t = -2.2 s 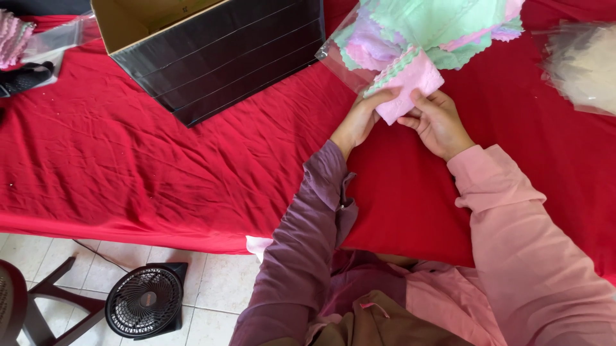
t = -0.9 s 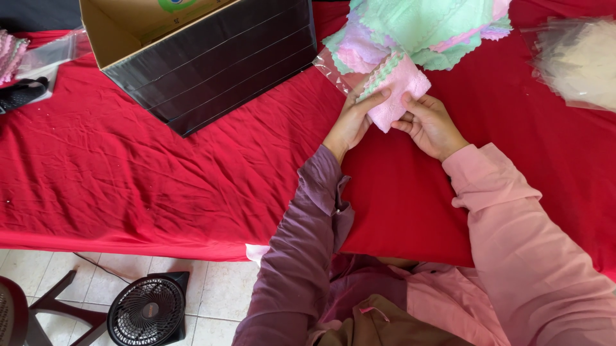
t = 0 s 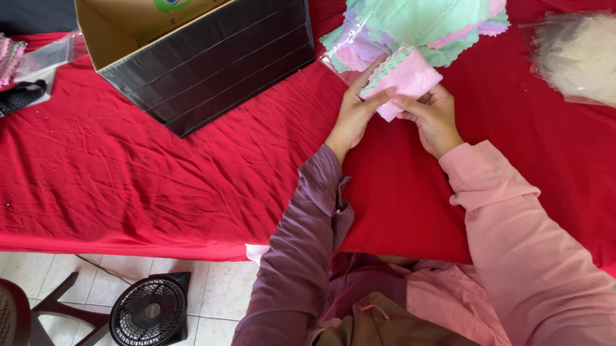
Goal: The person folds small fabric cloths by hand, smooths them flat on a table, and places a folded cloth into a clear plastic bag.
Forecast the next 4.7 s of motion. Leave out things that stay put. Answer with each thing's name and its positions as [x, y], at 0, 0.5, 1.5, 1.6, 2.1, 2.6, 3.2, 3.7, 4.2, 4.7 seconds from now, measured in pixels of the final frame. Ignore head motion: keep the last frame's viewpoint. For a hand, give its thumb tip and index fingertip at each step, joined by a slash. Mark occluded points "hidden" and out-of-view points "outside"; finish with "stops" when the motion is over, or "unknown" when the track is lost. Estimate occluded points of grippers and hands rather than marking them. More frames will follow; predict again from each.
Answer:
folded pink and green cloths: [402, 81] [394, 81] [388, 78] [385, 77] [389, 79] [391, 77] stops
clear plastic bag: [360, 54] [354, 51] [359, 46] [357, 48] [367, 52] [370, 53] [371, 59] [381, 63] stops
left hand: [396, 91]/[385, 56] [385, 82]/[377, 52] [393, 85]/[388, 69] [388, 83]/[386, 69] [398, 93]/[393, 76] [401, 98]/[398, 80] [392, 85]/[385, 67] [398, 94]/[393, 77] [383, 78]/[387, 69] [359, 69]/[366, 58]
right hand: [396, 97]/[405, 89] [409, 88]/[398, 83] [400, 99]/[392, 90] [398, 99]/[392, 93] [400, 96]/[393, 92] [403, 96]/[395, 91] [404, 97]/[392, 86] [406, 98]/[394, 86] [410, 91]/[399, 79] [407, 90]/[394, 77]

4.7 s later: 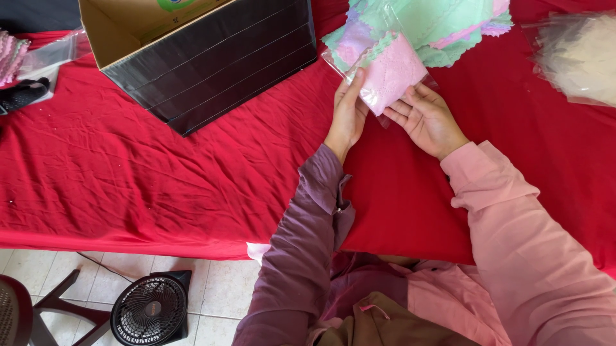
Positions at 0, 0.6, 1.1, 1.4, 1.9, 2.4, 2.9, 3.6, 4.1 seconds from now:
folded pink and green cloths: [390, 72] [388, 72] [391, 70] [392, 67] [351, 58] [401, 55] [408, 76] [398, 87] [397, 84]
clear plastic bag: [381, 64] [379, 65] [384, 68] [388, 70] [360, 59] [406, 56] [415, 63] [402, 73] [399, 76]
left hand: [360, 68]/[368, 57] [355, 69]/[357, 46] [395, 80]/[391, 67] [403, 89]/[401, 77] [354, 68]/[372, 57] [410, 99]/[408, 88] [337, 70]/[365, 54] [391, 84]/[389, 74] [385, 81]/[384, 72]
right hand: [409, 89]/[396, 76] [406, 90]/[396, 73] [409, 90]/[396, 76] [412, 89]/[399, 76] [417, 81]/[412, 80] [425, 77]/[425, 79] [446, 65]/[445, 63] [423, 78]/[422, 73] [421, 79]/[422, 71]

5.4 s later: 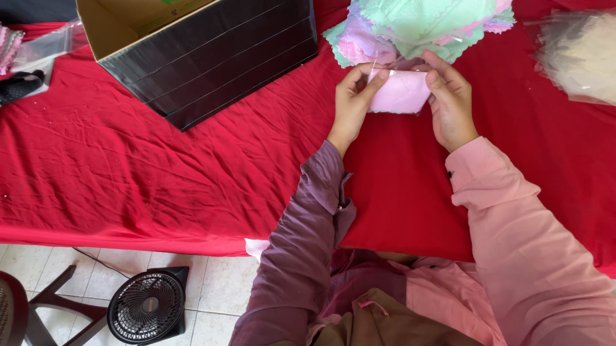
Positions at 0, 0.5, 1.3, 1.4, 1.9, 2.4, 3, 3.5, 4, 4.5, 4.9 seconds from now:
folded pink and green cloths: [399, 92] [398, 91] [400, 101] [400, 101] [389, 93] [401, 79] [388, 68] [399, 95] [400, 94] [411, 93] [420, 85]
clear plastic bag: [402, 75] [401, 75] [401, 82] [401, 82] [388, 75] [402, 59] [386, 51] [402, 75] [402, 76] [415, 71] [426, 61]
left hand: [385, 74]/[386, 67] [386, 72]/[384, 65] [364, 71]/[369, 60] [363, 69]/[361, 54] [347, 64]/[350, 52] [364, 69]/[370, 76] [364, 71]/[363, 73] [385, 77]/[384, 68] [391, 73]/[387, 75] [401, 83]/[391, 66] [410, 93]/[403, 78]
right hand: [430, 73]/[425, 53] [425, 74]/[423, 63] [424, 81]/[430, 96] [422, 81]/[424, 85] [401, 95]/[410, 98] [414, 85]/[419, 79] [419, 79]/[429, 63] [415, 83]/[412, 75] [420, 76]/[418, 78] [443, 65]/[440, 86] [457, 60]/[436, 69]

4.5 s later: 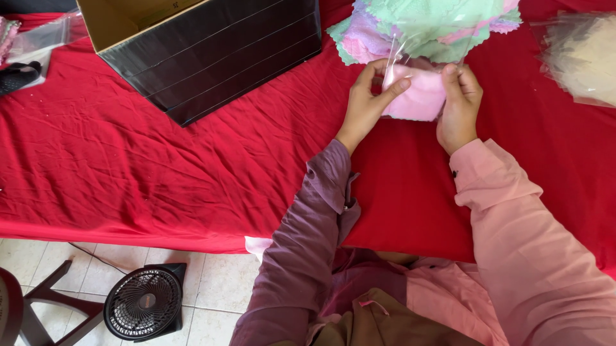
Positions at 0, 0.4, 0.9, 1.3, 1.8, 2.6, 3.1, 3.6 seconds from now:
folded pink and green cloths: [416, 93] [425, 85] [420, 80] [404, 92] [407, 91] [396, 76] [412, 75] [418, 69]
clear plastic bag: [421, 71] [432, 61] [425, 55] [405, 71] [408, 69] [391, 58] [410, 59] [421, 52]
left hand: [407, 84]/[396, 66] [415, 94]/[408, 79] [405, 90]/[402, 75] [388, 73]/[376, 91] [373, 68]/[376, 94] [367, 70]/[368, 88] [383, 73]/[389, 66] [380, 85]/[393, 77]
right hand: [450, 66]/[445, 87] [464, 61]/[441, 69] [427, 79]/[429, 79] [411, 90]/[410, 83] [432, 73]/[437, 100] [419, 84]/[430, 70] [423, 79]/[425, 77] [430, 76]/[430, 71]

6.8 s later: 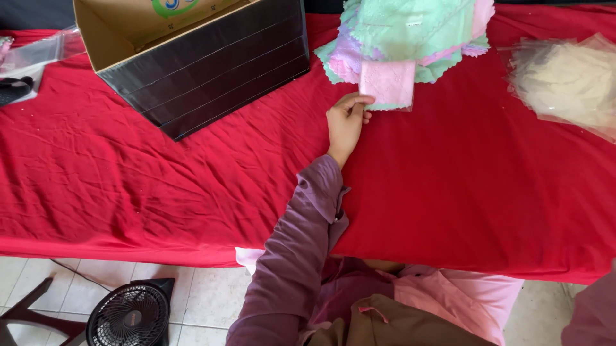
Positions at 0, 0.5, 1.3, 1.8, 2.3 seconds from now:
folded pink and green cloths: [387, 85] [348, 35] hidden hidden hidden
clear plastic bag: [389, 67] [343, 25] hidden hidden hidden
left hand: [358, 103]/[372, 102] [326, 69]/[339, 61] [348, 97]/[342, 81] [353, 99]/[353, 85] [351, 84]/[352, 64]

